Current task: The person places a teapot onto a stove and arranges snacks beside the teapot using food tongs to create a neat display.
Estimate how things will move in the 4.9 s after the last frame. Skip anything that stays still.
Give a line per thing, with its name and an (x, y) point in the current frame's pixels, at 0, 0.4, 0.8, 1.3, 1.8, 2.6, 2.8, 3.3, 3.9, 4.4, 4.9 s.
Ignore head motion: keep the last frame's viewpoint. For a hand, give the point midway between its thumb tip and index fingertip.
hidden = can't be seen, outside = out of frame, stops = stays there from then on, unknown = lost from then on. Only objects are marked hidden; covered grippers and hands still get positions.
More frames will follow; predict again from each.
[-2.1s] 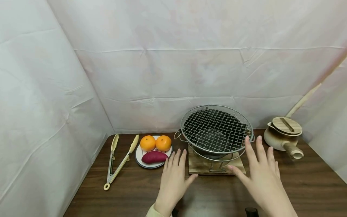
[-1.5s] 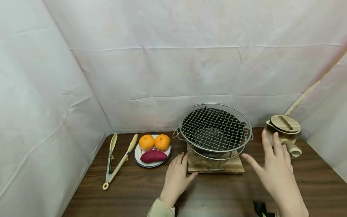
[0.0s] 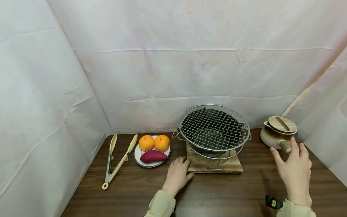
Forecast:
ceramic teapot with wooden lid: (278, 134) (278, 134) (278, 134) (278, 134) (278, 133) (278, 132) (278, 132) (279, 132) (284, 119) (282, 107) (270, 101)
right hand: (286, 143) (288, 142) (292, 141) (292, 143) (290, 142) (287, 147) (288, 147) (292, 146) (301, 137) (298, 123) (290, 115)

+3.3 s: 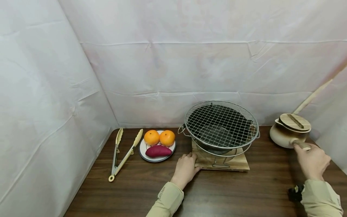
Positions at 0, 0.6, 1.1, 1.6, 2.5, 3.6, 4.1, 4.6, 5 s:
ceramic teapot with wooden lid: (290, 131) (297, 117) (295, 105) (283, 98) (257, 98) (237, 102) (234, 103) stops
right hand: (304, 146) (314, 136) (312, 122) (303, 113) (278, 112) (256, 112) (253, 111) (253, 110) (256, 108)

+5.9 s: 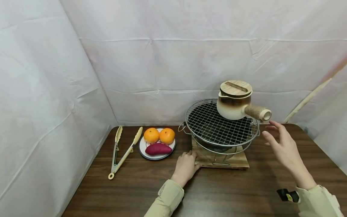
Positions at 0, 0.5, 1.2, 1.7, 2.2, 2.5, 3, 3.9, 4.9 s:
left hand: (199, 163) (199, 162) (199, 162) (199, 162) (198, 162) (197, 162) (169, 152) (125, 149) (120, 152)
right hand: (270, 126) (265, 139) (247, 151) (240, 158) stops

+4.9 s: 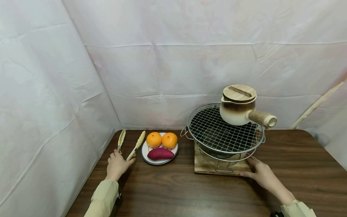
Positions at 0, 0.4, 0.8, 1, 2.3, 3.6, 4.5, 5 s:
yellow-tipped food tongs: (124, 155) (124, 155) (124, 155) (124, 155) (123, 150) (136, 167) (139, 168) (140, 169)
left hand: (122, 156) (122, 156) (124, 156) (125, 156) (119, 150) (134, 168) (138, 168) (139, 170)

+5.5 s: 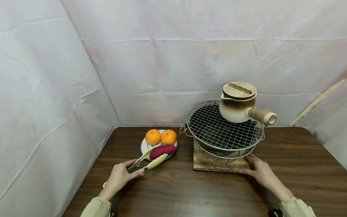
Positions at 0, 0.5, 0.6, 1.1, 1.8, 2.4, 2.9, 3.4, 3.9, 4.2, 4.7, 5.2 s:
yellow-tipped food tongs: (139, 166) (135, 162) (136, 160) (140, 148) (149, 130) (164, 122) (170, 121) (173, 120) (174, 121) (173, 121) (162, 123) (154, 126)
purple sweet potato: (163, 151) (159, 144) (159, 142) (164, 129) (174, 111) (192, 102) (197, 103) (200, 104) (205, 110) stops
left hand: (138, 168) (135, 162) (135, 160) (140, 148) (149, 131) (166, 122) (171, 121) (174, 121) (174, 122) (173, 122) (164, 123) (155, 126)

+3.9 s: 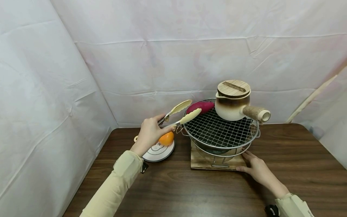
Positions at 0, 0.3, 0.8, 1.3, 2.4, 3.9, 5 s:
yellow-tipped food tongs: (170, 121) (169, 121) (158, 123) (150, 127) (137, 138) (134, 145) (133, 151)
left hand: (170, 122) (169, 122) (160, 123) (151, 127) (136, 137) (133, 146) (131, 152)

